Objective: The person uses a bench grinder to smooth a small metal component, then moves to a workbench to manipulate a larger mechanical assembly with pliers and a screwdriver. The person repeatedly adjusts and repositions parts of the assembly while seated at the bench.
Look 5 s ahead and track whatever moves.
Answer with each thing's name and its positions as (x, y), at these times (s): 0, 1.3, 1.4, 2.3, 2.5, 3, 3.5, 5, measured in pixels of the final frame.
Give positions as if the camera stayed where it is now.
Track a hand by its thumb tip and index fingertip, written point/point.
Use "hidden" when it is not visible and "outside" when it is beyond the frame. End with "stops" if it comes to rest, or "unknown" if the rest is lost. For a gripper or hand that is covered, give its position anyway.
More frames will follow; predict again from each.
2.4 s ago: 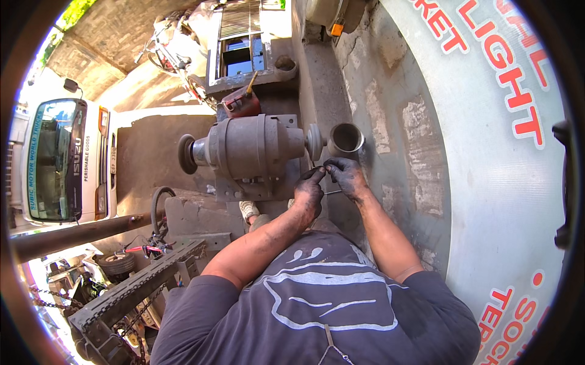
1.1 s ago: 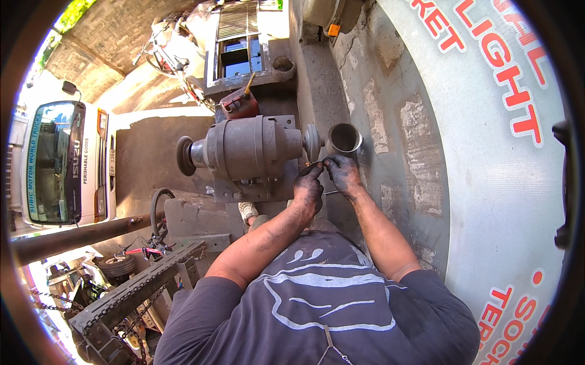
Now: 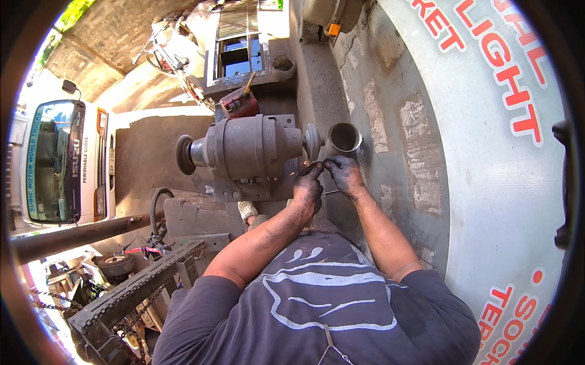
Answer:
small thin metal rod: (320, 162) (319, 161) (319, 160) (324, 166) (320, 166) (322, 160) (320, 160) (332, 158)

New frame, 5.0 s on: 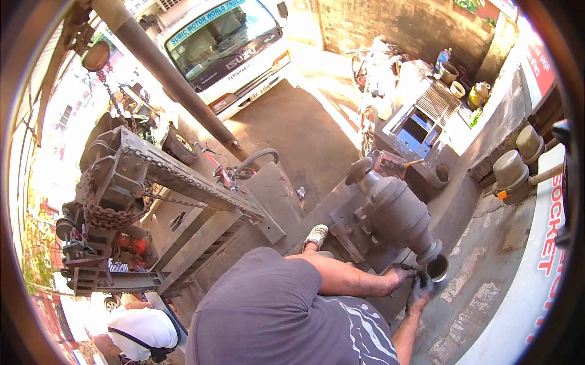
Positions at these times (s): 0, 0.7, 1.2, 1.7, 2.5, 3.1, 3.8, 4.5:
small thin metal rod: (420, 271) (416, 267) (416, 267) (417, 266) (416, 265) (417, 266) (416, 271) (409, 276)

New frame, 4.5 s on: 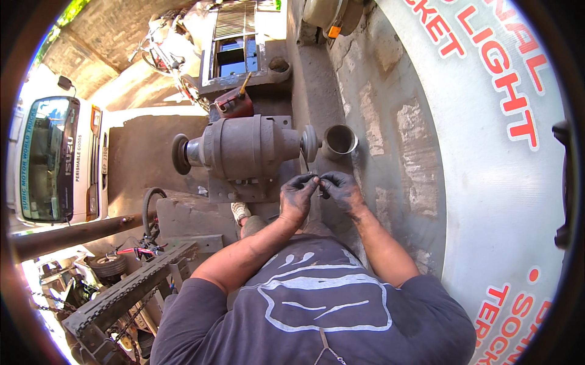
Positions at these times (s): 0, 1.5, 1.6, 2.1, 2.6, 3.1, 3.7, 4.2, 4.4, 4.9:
small thin metal rod: (318, 179) (306, 172) (307, 172) (307, 167) stops
left hand: (317, 179)/(316, 178) (306, 173)/(307, 176) (307, 172)/(307, 176) stops
right hand: (321, 182)/(318, 181) (310, 180)/(303, 182) stops

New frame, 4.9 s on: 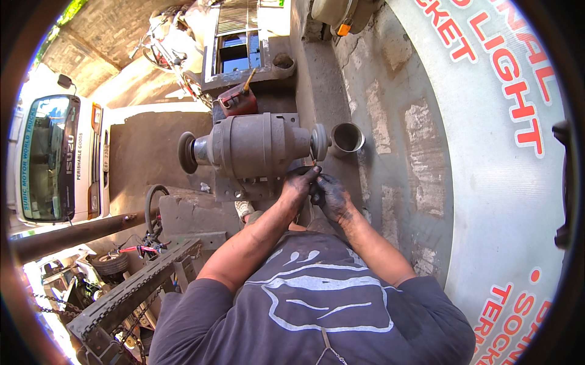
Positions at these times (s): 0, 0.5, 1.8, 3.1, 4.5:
small thin metal rod: (315, 164) (317, 165) (349, 136) (314, 167) (314, 164)
left hand: (318, 168)/(318, 176) (319, 165)/(317, 173) (258, 207)/(257, 206) (313, 169)/(314, 175) (313, 167)/(315, 174)
right hand: (318, 176)/(311, 180) (318, 175)/(311, 177) (352, 141)/(354, 141) (313, 180)/(308, 181) (313, 178)/(308, 183)

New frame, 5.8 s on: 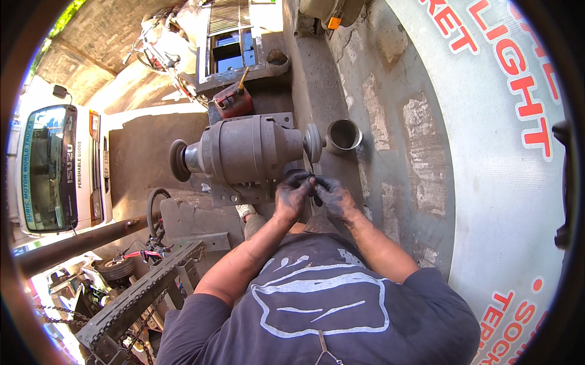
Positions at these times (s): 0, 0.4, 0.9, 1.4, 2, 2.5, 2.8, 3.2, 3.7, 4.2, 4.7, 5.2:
left hand: (313, 179)/(312, 176) (310, 170)/(313, 175) (311, 168)/(312, 172) stops

